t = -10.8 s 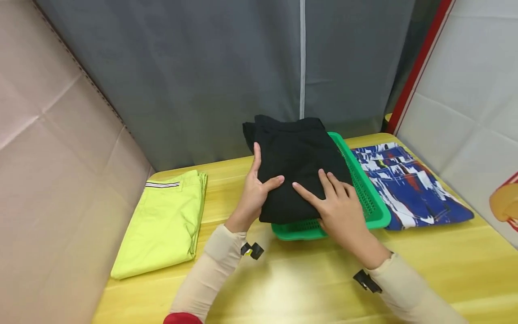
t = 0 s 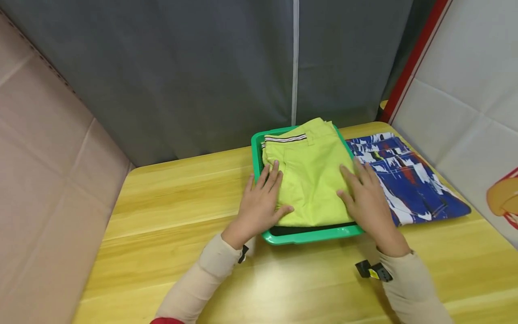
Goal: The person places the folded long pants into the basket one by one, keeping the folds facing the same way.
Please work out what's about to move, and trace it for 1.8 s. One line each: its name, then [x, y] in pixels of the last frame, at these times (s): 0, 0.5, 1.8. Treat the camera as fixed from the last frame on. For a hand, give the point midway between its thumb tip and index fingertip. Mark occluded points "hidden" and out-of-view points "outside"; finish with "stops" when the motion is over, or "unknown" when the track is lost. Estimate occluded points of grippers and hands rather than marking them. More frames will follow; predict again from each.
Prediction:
left hand: [287, 190] [283, 193] [434, 209]
right hand: [342, 177] [336, 189] [448, 179]

